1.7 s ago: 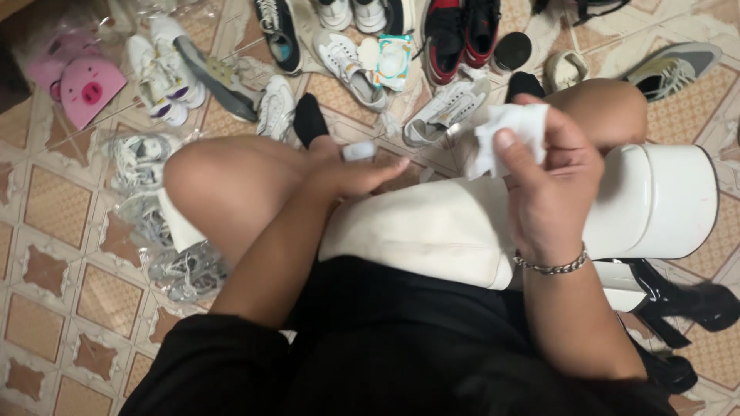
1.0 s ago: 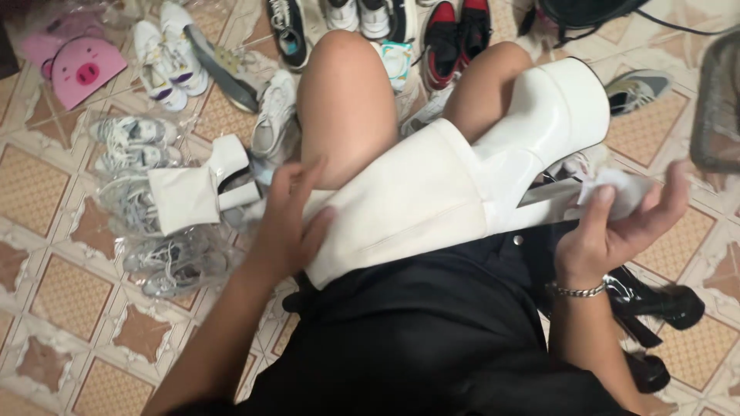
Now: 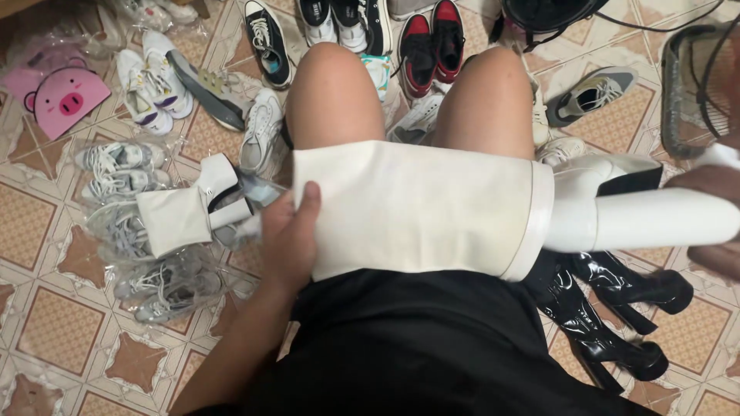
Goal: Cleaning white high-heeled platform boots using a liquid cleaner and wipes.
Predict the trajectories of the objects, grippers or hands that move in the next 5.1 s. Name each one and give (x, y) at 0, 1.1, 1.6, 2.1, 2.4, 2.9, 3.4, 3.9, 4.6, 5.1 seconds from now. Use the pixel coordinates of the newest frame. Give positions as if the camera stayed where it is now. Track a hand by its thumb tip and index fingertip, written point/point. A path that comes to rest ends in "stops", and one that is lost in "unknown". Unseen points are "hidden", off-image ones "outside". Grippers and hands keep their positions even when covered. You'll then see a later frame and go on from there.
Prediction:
white high-heeled platform boot: (497, 213) (453, 168) (448, 162) (455, 163) (462, 167) (460, 162) (460, 167) stops
small crumpled white wipe: (723, 156) (448, 198) (454, 198) (433, 182) (409, 214) (420, 189) (406, 201) (392, 210) (413, 195) (394, 207)
left hand: (310, 186)/(330, 191) (337, 196)/(288, 173) (405, 225)/(407, 188) (401, 225)/(417, 177) (391, 227)/(416, 174) (391, 230)/(419, 175) (393, 228)/(420, 176) (393, 227)/(418, 176) stops
right hand: (655, 233)/(643, 190) (440, 196)/(448, 176) (441, 197)/(449, 181) (435, 192)/(444, 178) (416, 218)/(407, 204) (427, 193)/(424, 185) (407, 208)/(404, 201) (405, 206)/(405, 199) (407, 201)/(406, 197) (399, 206)/(396, 203)

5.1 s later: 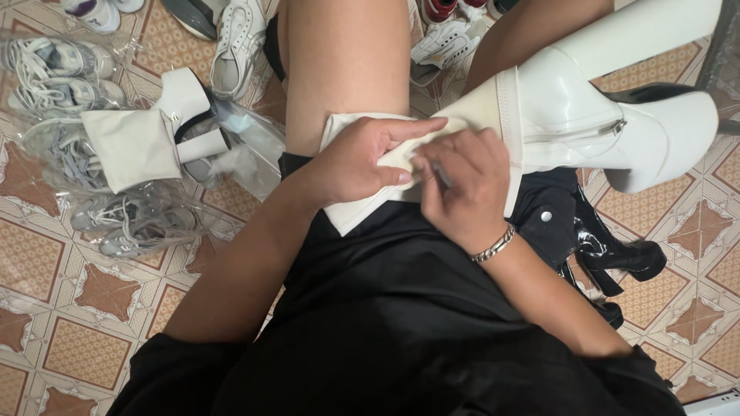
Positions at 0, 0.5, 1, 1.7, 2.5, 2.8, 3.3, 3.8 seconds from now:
white high-heeled platform boot: (501, 113) (499, 114) (499, 102) (495, 112) (504, 110) (518, 122) (518, 136) (539, 119)
small crumpled white wipe: (417, 159) (413, 162) (429, 138) (421, 169) (448, 155) (730, 155) (589, 229) hidden
left hand: (408, 183)/(443, 121) (407, 182)/(444, 120) (408, 184)/(441, 120) (402, 185)/(441, 121) (402, 173)/(435, 122) (394, 211)/(410, 141) (329, 219)/(334, 190) unknown
right hand: (423, 159)/(421, 155) (422, 152)/(423, 148) (427, 144)/(431, 146) (430, 171)/(426, 165) (461, 166)/(457, 159) (722, 145)/(734, 153) (511, 227)/(623, 163) (589, 148)/(648, 112)

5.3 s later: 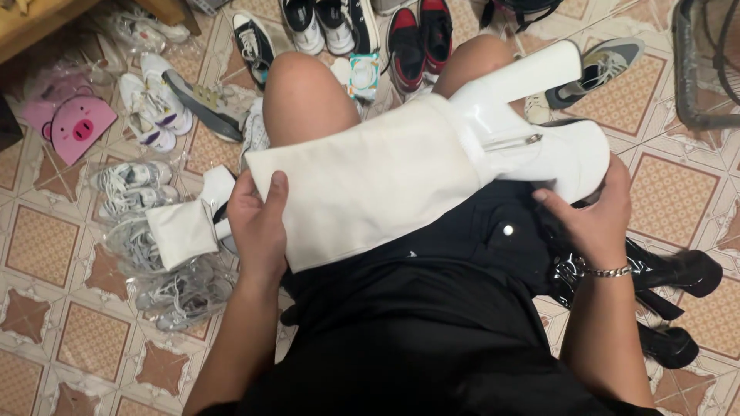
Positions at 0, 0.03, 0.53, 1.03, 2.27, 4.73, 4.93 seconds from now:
white high-heeled platform boot: (434, 159) (435, 157) (442, 156) (467, 170) outside hidden hidden
white high-heeled platform boot: (191, 225) (191, 225) (191, 225) (191, 225) hidden (153, 167) (52, 117)
left hand: (280, 173)/(282, 161) (281, 172)/(283, 159) (296, 183)/(300, 146) (360, 182)/(359, 138) unknown
right hand: (533, 195)/(592, 154) (536, 193)/(591, 153) (564, 182)/(634, 151) (435, 256)/(469, 216) outside unknown

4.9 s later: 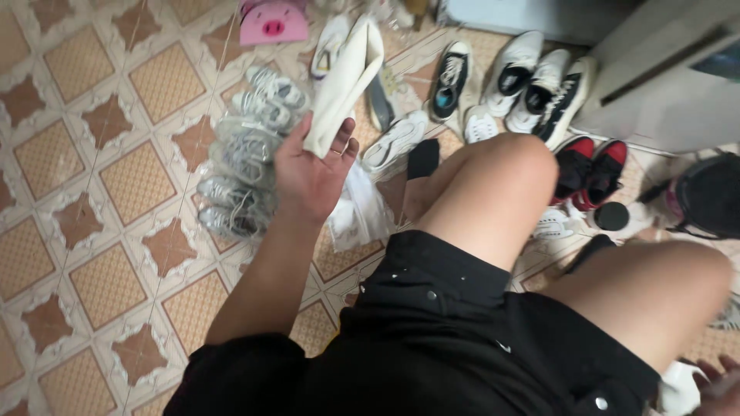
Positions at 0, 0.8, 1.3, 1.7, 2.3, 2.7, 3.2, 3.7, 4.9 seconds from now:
white high-heeled platform boot: (343, 90) outside (694, 351) (584, 325) (568, 377) (566, 345) (575, 351) (578, 363) outside
small crumpled white wipe: hidden outside (621, 378) (659, 398) outside outside outside outside outside
right hand: outside/(724, 353) outside (667, 380)/(639, 361) (705, 406)/(674, 381) outside outside outside outside outside

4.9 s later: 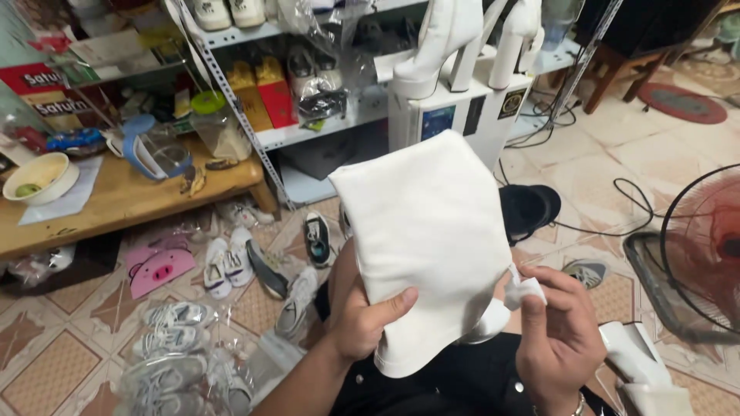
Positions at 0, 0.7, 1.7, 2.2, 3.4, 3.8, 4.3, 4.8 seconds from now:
white high-heeled platform boot: (425, 248) (437, 258) (446, 276) (440, 278) (440, 283) (454, 259) (437, 286) (429, 280)
small crumpled white wipe: (524, 291) (395, 249) (453, 180) (413, 246) (447, 184) (386, 306) (409, 280) (436, 236)
left hand: (410, 291)/(418, 253) (359, 210)/(434, 178) (362, 223)/(436, 189) (356, 217)/(445, 176) (407, 256)/(471, 207) (351, 236)/(446, 182) (356, 248)/(446, 187) (368, 249)/(446, 184)
right hand: (526, 291)/(525, 285) (433, 243)/(430, 225) (462, 208)/(450, 206) (442, 234)/(435, 230) (447, 228)/(443, 219) (439, 272)/(428, 272) (438, 268)/(429, 265) (437, 265)/(433, 256)

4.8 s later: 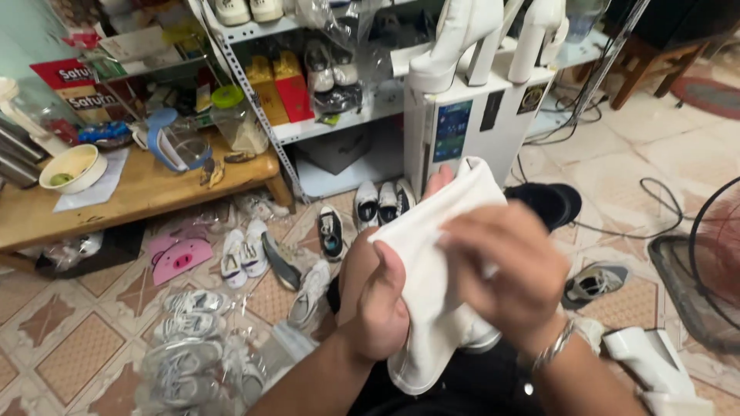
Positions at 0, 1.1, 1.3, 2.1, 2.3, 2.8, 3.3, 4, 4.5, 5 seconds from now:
white high-heeled platform boot: (434, 277) (505, 261) (522, 244) (445, 243) (427, 239) (425, 227) (521, 327) (498, 371) stops
small crumpled white wipe: (441, 237) hidden hidden hidden hidden hidden hidden (530, 329) hidden hidden
left hand: (375, 243)/(450, 189) (535, 171)/(484, 95) (531, 135)/(498, 92) (346, 179)/(382, 182) (377, 248)/(405, 221) (393, 264)/(407, 237) (428, 316)/(451, 273) (448, 357)/(459, 363) (444, 360)/(454, 363) (446, 364)/(455, 369)
right hand: (442, 266)/(437, 255) (540, 266)/(529, 228) (578, 235)/(551, 212) (513, 230)/(492, 226) (502, 235)/(481, 230) (522, 244)/(513, 230) (647, 250)/(642, 242) (531, 337)/(543, 321) (515, 338)/(508, 330) (521, 332)/(513, 324)

